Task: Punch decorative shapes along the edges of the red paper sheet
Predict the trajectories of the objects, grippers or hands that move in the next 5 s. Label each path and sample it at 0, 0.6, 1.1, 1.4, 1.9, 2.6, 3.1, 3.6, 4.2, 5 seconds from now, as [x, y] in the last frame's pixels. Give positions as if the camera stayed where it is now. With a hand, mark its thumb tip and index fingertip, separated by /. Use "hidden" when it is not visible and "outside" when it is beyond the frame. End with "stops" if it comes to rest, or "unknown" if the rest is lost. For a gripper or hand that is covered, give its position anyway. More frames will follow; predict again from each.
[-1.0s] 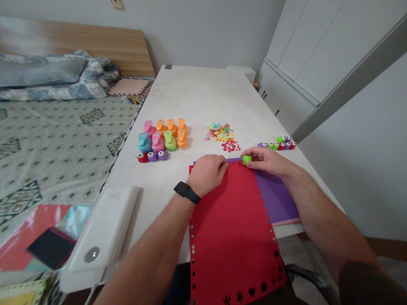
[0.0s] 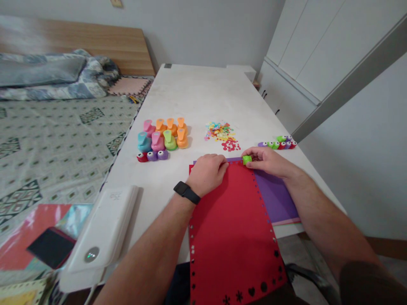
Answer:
small green craft punch: [247, 160] [247, 159] [247, 160] [246, 160] [244, 161] [243, 161] [244, 161] [244, 161] [244, 160] [246, 148]
left hand: [227, 164]/[225, 168] [227, 164]/[225, 168] [228, 164]/[225, 167] [234, 166]/[230, 158] [251, 169]/[244, 161] [249, 169]/[242, 163] [250, 170]/[245, 158] [249, 170]/[244, 160] [238, 167]/[233, 161] [232, 167]/[231, 168]
right hand: [245, 167]/[242, 160] [245, 166]/[242, 160] [245, 166]/[242, 160] [243, 166]/[240, 160] [244, 166]/[238, 161] [243, 166]/[238, 161] [245, 166]/[237, 160] [244, 166]/[238, 161] [242, 166]/[238, 159] [247, 142]/[244, 150]

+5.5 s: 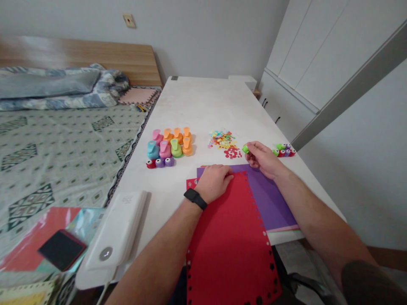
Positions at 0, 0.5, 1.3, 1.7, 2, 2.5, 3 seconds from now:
small green craft punch: [245, 149] [238, 142] [240, 145] [246, 152] [247, 157] [245, 159] [244, 160]
right hand: [247, 145]/[246, 150] [232, 142]/[238, 144] [236, 140]/[240, 144] [243, 152]/[244, 151] [245, 155]/[245, 155] [244, 158]/[244, 157] [244, 160]/[242, 158]

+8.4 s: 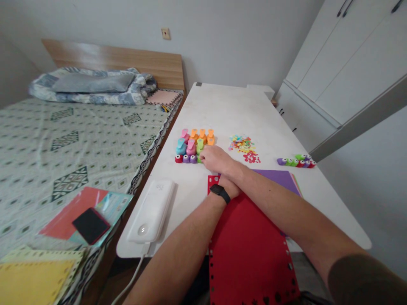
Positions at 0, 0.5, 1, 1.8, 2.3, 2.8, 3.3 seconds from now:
red paper sheet: hidden hidden [248, 230] [246, 226] [252, 224] [269, 199] [276, 198]
right hand: [205, 159]/[204, 163] [203, 159]/[201, 160] [218, 148]/[216, 148] [302, 156]/[303, 156] [302, 149]/[303, 148] [333, 188]/[310, 188] [322, 200]/[313, 194]

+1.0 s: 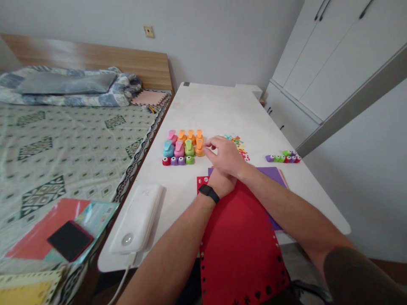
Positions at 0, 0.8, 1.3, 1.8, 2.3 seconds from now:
red paper sheet: [239, 229] [237, 226] [242, 222] [258, 196] [265, 195]
left hand: [240, 173]/[240, 171] [239, 174]/[238, 175] [238, 168]/[238, 169] [229, 154]/[227, 156] [222, 152]/[230, 165]
right hand: [205, 149]/[203, 149] [288, 153]/[289, 153] [287, 146]/[288, 145] [315, 181]/[296, 183] [306, 193]/[298, 188]

